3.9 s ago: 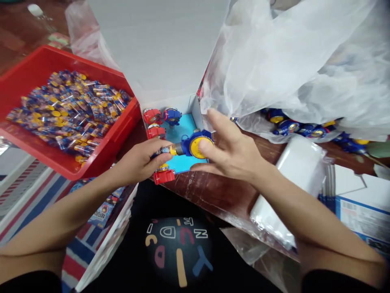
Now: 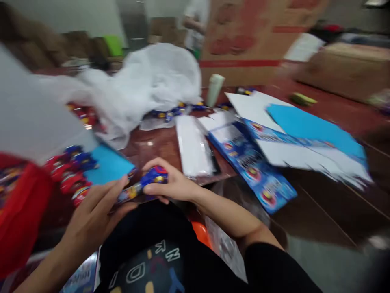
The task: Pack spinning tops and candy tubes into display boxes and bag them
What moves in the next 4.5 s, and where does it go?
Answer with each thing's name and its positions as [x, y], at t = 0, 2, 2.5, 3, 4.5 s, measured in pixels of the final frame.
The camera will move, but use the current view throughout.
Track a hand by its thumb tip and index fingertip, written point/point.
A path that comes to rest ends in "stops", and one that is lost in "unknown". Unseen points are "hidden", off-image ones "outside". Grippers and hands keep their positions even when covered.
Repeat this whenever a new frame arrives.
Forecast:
blue spinning top launcher: [154, 177] [87, 163] stops
blue spinning top launcher: hidden [150, 131] [116, 138] [124, 137] [115, 150]
candy tube with yellow cap: hidden hidden [93, 162] [105, 164] [96, 171]
left hand: [129, 200]/[128, 173] [9, 187]/outside [98, 160]/[99, 160] [107, 165]/[114, 165] [98, 171]/[105, 165]
right hand: [142, 190]/[144, 168] [143, 130]/[148, 122] [106, 141]/[108, 132] [115, 143]/[116, 129] [108, 153]/[111, 143]

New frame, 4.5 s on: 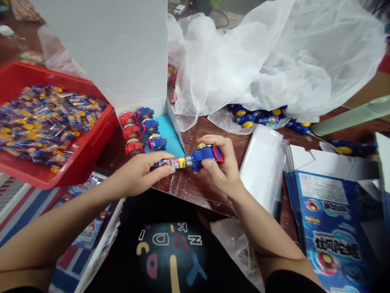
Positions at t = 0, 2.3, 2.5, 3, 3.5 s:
blue spinning top launcher: [205, 156] [166, 157] [166, 157] hidden hidden
blue spinning top launcher: hidden [215, 132] [218, 136] [208, 139] [213, 148]
candy tube with yellow cap: hidden [122, 127] [130, 136] [169, 148] [178, 151]
left hand: [175, 168]/[179, 160] [133, 130]/[131, 120] [134, 143]/[135, 137] [175, 151]/[180, 150] [180, 156]/[185, 144]
right hand: [201, 159]/[204, 143] [211, 137]/[214, 123] [213, 143]/[214, 127] [200, 158]/[203, 138] [206, 176]/[211, 129]

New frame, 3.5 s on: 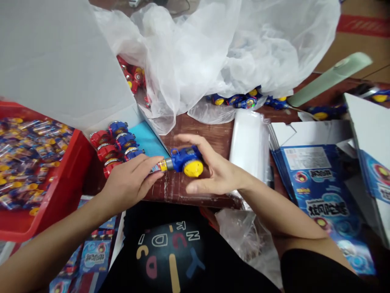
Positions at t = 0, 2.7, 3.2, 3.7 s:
right hand: [186, 192]/[181, 141] [194, 183]/[192, 174] unknown

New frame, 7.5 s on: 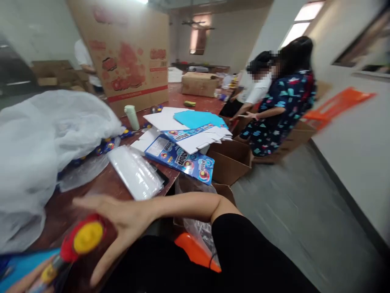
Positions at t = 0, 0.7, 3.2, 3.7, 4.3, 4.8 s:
red spinning top launcher: [84, 238] [36, 235] hidden hidden [15, 268] [15, 268]
red spinning top launcher: hidden hidden hidden hidden [111, 251] [44, 272]
blue display box with lid: [21, 269] [21, 269] [21, 269] [21, 269] [21, 269] outside
right hand: [95, 254]/[77, 222] [45, 234]/[18, 240] outside unknown

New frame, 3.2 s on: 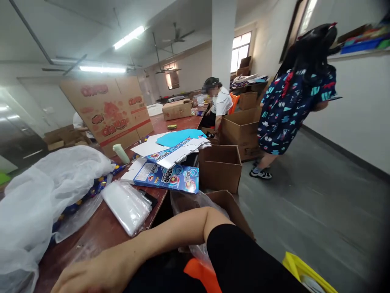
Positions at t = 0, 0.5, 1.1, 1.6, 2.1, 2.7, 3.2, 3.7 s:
red spinning top launcher: hidden hidden [80, 275] outside [93, 284] [93, 284] [93, 284] hidden

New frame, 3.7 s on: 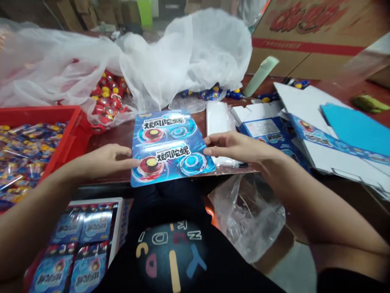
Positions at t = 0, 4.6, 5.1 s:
blue display box with lid: [169, 151] [183, 167] [183, 167]

